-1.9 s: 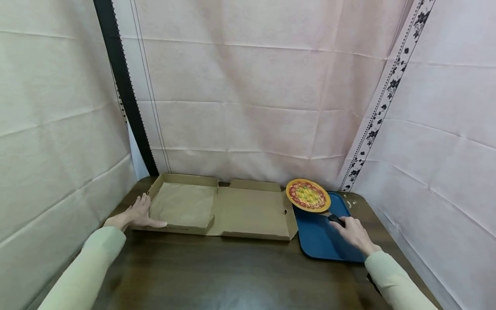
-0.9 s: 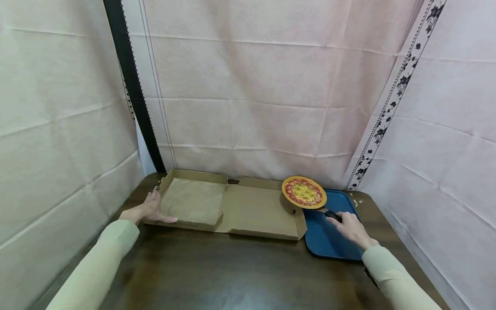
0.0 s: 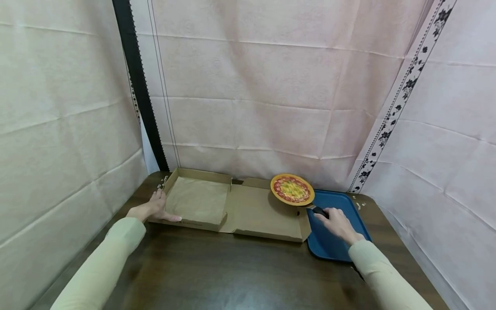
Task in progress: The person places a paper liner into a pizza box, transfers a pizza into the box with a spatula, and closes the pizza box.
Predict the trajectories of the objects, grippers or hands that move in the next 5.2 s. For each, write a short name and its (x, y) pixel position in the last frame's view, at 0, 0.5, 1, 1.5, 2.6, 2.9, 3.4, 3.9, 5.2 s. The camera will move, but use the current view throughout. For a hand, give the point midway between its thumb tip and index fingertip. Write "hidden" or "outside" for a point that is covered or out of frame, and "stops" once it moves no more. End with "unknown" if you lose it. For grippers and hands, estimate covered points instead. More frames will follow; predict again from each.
toy pizza: (292, 189) (284, 186) (277, 184) (271, 182) (253, 181) (247, 180) (242, 179) (232, 180) (206, 185)
metal spatula with black handle: (313, 208) (305, 204) (298, 202) (292, 199) (275, 197) (270, 196) (264, 195) (254, 195) (230, 197)
right hand: (315, 218) (309, 215) (302, 212) (296, 209) (278, 207) (272, 205) (267, 203) (257, 203) (233, 204)

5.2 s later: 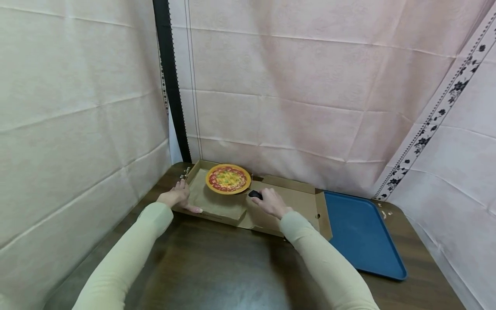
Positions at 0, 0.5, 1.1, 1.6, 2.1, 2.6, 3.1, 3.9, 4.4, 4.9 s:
toy pizza: (228, 179) (221, 183) (214, 188) (214, 189) (214, 187) (215, 188) (215, 189) (219, 191) stops
metal spatula with black handle: (250, 193) (242, 196) (237, 198) (236, 197) (237, 191) (239, 189) (243, 189) (247, 189) (250, 191) (252, 192)
right hand: (253, 201) (246, 204) (242, 205) (240, 204) (241, 193) (246, 188) (249, 188) (254, 184) (257, 183) (260, 183)

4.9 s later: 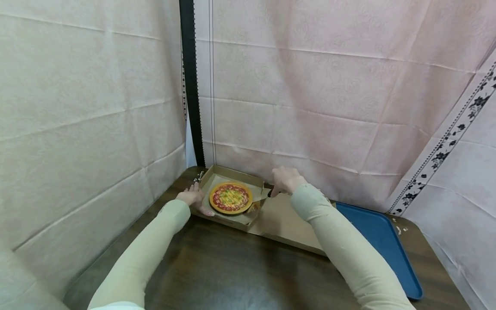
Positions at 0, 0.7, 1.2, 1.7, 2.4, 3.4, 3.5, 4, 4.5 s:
metal spatula with black handle: (263, 198) (263, 200) (258, 200) (263, 197) (289, 193) (325, 203) (328, 203) (340, 209) (351, 215)
right hand: (272, 189) (271, 194) (265, 197) (272, 196) (298, 199) (332, 208) (335, 209) (348, 215) (359, 221)

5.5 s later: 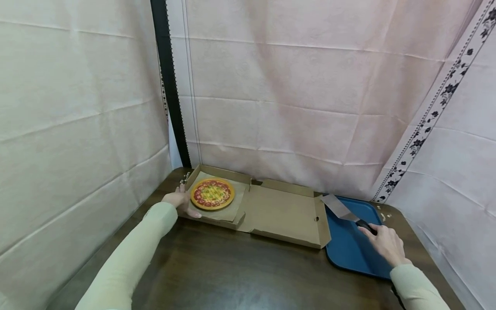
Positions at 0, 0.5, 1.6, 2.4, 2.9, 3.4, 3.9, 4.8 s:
metal spatula with black handle: (353, 218) (364, 225) (374, 232) (370, 233) (367, 233) (363, 232) (370, 245) (370, 245)
right hand: (362, 225) (370, 231) (381, 239) (381, 242) (380, 244) (379, 237) (335, 224) (324, 220)

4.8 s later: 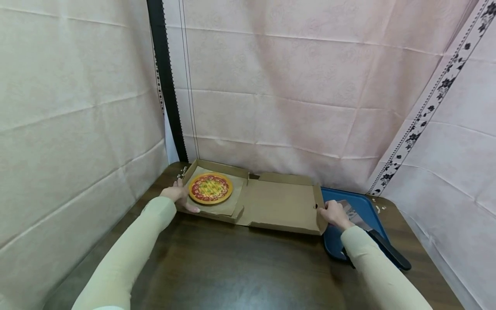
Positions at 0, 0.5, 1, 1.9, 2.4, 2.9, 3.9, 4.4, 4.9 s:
toy pizza: (211, 188) (211, 188) (211, 188) (211, 188) (211, 188) (213, 189) (232, 195) stops
cardboard pizza box: (246, 200) (246, 199) (248, 197) (241, 190) (236, 188) (242, 188) (266, 193) (271, 194) (272, 193)
left hand: (189, 197) (188, 196) (189, 198) (190, 197) (192, 197) (195, 199) (216, 207) (221, 205) (204, 187)
right hand: (321, 213) (320, 195) (312, 175) (272, 145) (257, 140) (266, 142) (292, 146) (300, 147) (301, 147)

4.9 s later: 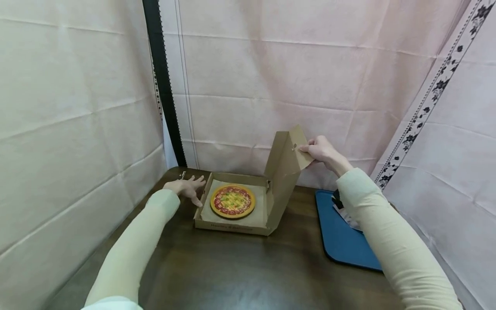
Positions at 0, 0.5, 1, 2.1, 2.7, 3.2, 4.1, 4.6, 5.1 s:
toy pizza: (233, 201) (233, 201) (233, 201) (243, 209) (247, 213) (247, 213) (248, 215) (251, 216) (258, 216)
left hand: (203, 192) (203, 193) (205, 197) (221, 218) (230, 228) (225, 196) (223, 206) (229, 217) (240, 221)
right hand: (298, 151) (299, 150) (299, 148) (299, 142) (292, 141) (293, 142) (291, 137) (280, 135) (278, 135)

